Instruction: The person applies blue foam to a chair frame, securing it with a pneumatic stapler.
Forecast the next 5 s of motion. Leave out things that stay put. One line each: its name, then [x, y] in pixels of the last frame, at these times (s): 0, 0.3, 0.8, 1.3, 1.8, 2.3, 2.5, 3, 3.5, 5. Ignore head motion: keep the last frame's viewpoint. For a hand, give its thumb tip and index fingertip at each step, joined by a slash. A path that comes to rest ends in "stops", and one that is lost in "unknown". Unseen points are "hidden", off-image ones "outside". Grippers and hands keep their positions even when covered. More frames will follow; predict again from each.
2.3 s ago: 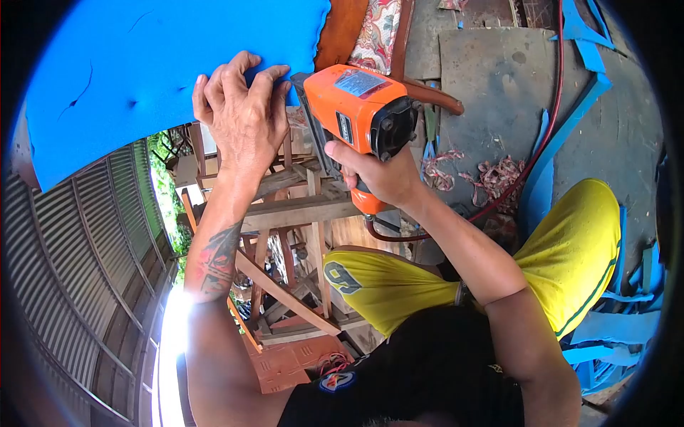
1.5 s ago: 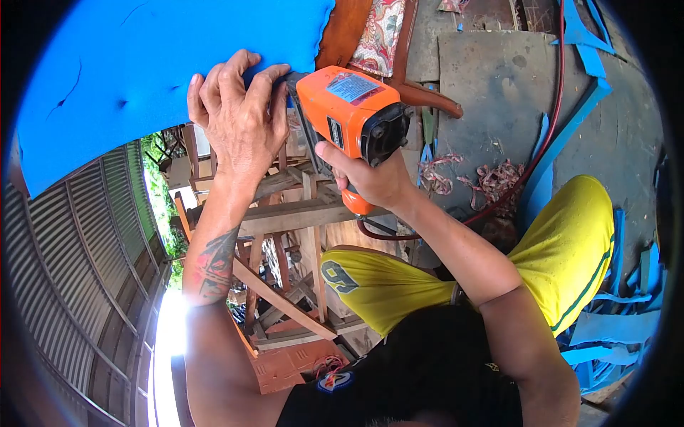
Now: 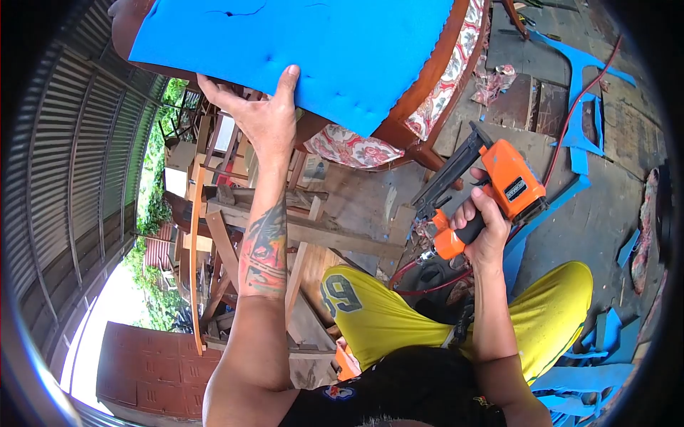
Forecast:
orange pneumatic stapler: [492, 192] [488, 191] [487, 186] [491, 154] [286, 243] [239, 252] [198, 233] [212, 215] [205, 185] [205, 101]
left hand: [299, 69]/[205, 68] [290, 65]/[199, 69] [217, 30]/[147, 65] [216, 23]/[154, 63] [189, 54]/[157, 67] [164, 86]/[181, 56] [172, 75]/[202, 45] [168, 61]/[193, 38] [184, 60]/[203, 36] [179, 58]/[195, 35]
right hand: [478, 190]/[472, 170] [475, 191]/[469, 171] [473, 191]/[468, 169] [449, 158]/[464, 130] [199, 244]/[258, 252] [176, 260]/[227, 257] [151, 237]/[199, 223] [167, 217]/[204, 199] [160, 191]/[196, 173] [169, 110]/[184, 109]

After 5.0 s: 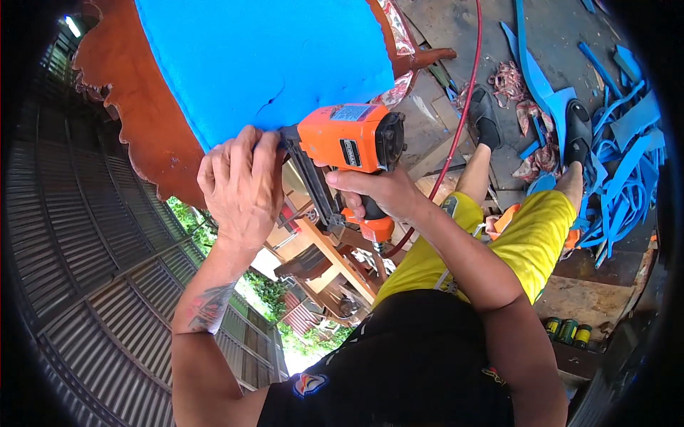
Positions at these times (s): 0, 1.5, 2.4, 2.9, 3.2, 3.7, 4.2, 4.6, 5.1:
orange pneumatic stapler: [344, 152] [326, 182] [320, 179] [390, 190] [385, 204] [479, 258] hidden hidden hidden
left hand: [273, 156]/[273, 131] [243, 178]/[241, 155] [246, 178]/[243, 154] [254, 192]/[225, 183] [248, 183]/[227, 183] [314, 233]/[300, 219] [258, 211]/[244, 205] [256, 176]/[240, 183] [254, 170]/[244, 185]
right hand: [331, 179]/[329, 171] [311, 217]/[312, 204] [306, 212]/[303, 199] [364, 221]/[352, 194] [361, 237]/[365, 229] [441, 278]/[451, 294] [589, 394]/[592, 395] [560, 417]/outside [566, 381]/[563, 391]

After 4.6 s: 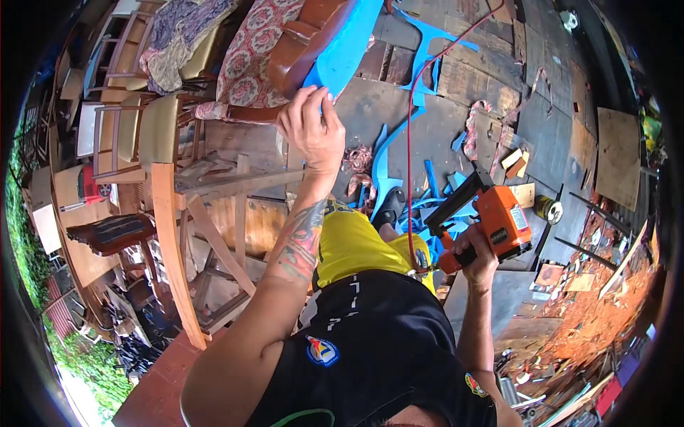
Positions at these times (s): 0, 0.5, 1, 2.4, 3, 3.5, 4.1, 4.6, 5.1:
orange pneumatic stapler: [489, 222] [483, 211] [433, 170] [393, 92] [368, 96] [369, 95] [362, 96] [368, 89] [401, 104]
left hand: [326, 96]/[320, 89] [330, 92]/[322, 92] [319, 70]/[262, 56] [313, 67]/[263, 58] [311, 80]/[265, 55] [309, 79]/[269, 53] [310, 78]/[268, 53] [312, 83]/[274, 55] [320, 77]/[284, 74]
right hand: [469, 228]/[470, 239] [461, 223]/[461, 230] [417, 189]/[416, 170] [390, 106]/[388, 81] [375, 107]/[367, 84] [377, 106]/[369, 83] [372, 104]/[364, 85] [378, 103]/[371, 80] [393, 119]/[396, 111]

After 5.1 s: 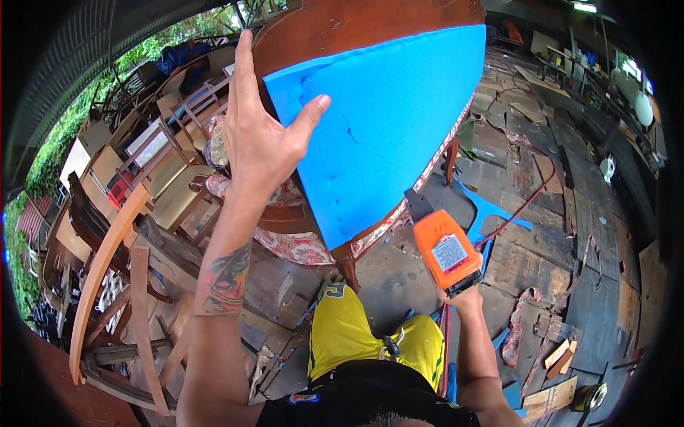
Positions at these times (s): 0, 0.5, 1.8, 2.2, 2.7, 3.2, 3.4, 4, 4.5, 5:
orange pneumatic stapler: [445, 248] [461, 273] [474, 273] [498, 263] [483, 266] [479, 269] [479, 273] [492, 290] [497, 296] [490, 291]
left hand: [315, 91]/[256, 32] [297, 90]/[293, 80] [314, 147]/[329, 143] [435, 288]/[433, 260] [448, 279]/[441, 258] [446, 286]/[435, 263] [446, 291]/[442, 263] [433, 329]/[440, 304] [427, 347]/[433, 320] [427, 334]/[431, 308]
right hand: [426, 272]/[434, 257] [445, 284]/[451, 282] [469, 280]/[466, 287] [513, 265]/[490, 245] [489, 264]/[476, 249] [495, 276]/[476, 252] [496, 281]/[478, 256] [513, 299]/[502, 278] [513, 304]/[509, 283] [509, 299]/[498, 278]

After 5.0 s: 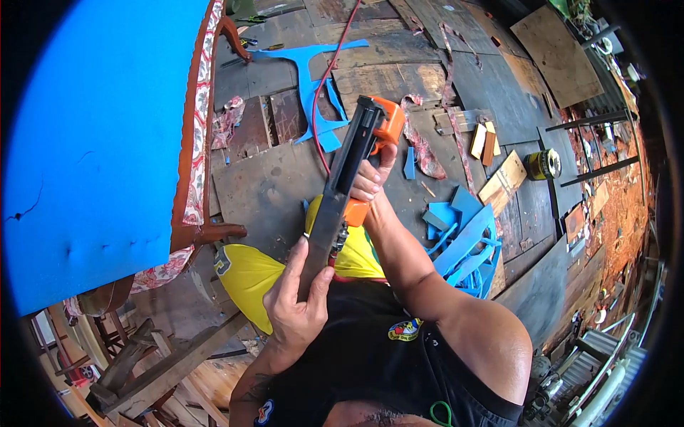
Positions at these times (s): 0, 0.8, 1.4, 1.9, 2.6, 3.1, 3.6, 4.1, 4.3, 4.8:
orange pneumatic stapler: [361, 155] [291, 161] [281, 169] [333, 145] [349, 141] [229, 243] [393, 186] outside outside hidden
left hand: [326, 270]/[303, 239] [280, 204]/[259, 198] [273, 206]/[244, 188] unknown
right hand: [396, 147]/[360, 134] [287, 163]/[267, 158] [274, 186]/[272, 182] [321, 166]/[324, 158] [325, 175]/[332, 163] [225, 295]/[230, 292] [374, 246]/[374, 213] outside outside unknown

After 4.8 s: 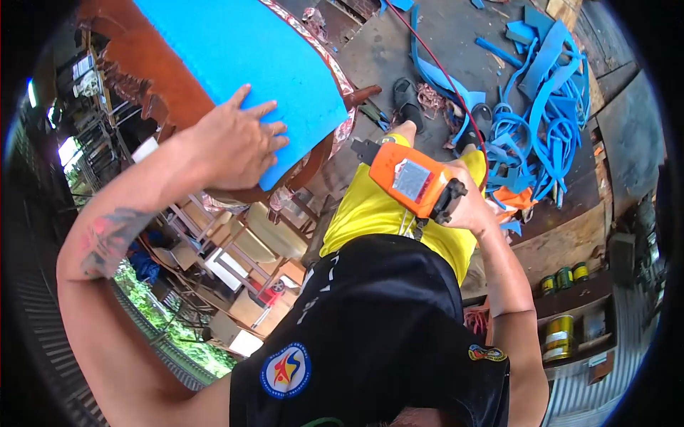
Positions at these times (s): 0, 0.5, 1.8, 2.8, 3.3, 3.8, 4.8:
orange pneumatic stapler: [408, 181] [377, 170] [365, 158] [348, 148] [350, 147] [363, 148] [353, 141]
left hand: [274, 162]/[279, 138] [292, 180]/[297, 143] [287, 171]/[287, 138] [303, 191]/[295, 150] [299, 191]/[294, 150] [301, 161]/[298, 129] [326, 184]/[306, 146]
right hand: [420, 210]/[414, 174] [387, 193]/[375, 173] [356, 183]/[354, 168] [342, 164]/[337, 161] [344, 162]/[339, 164] [359, 162]/[355, 163] [348, 154]/[347, 160]

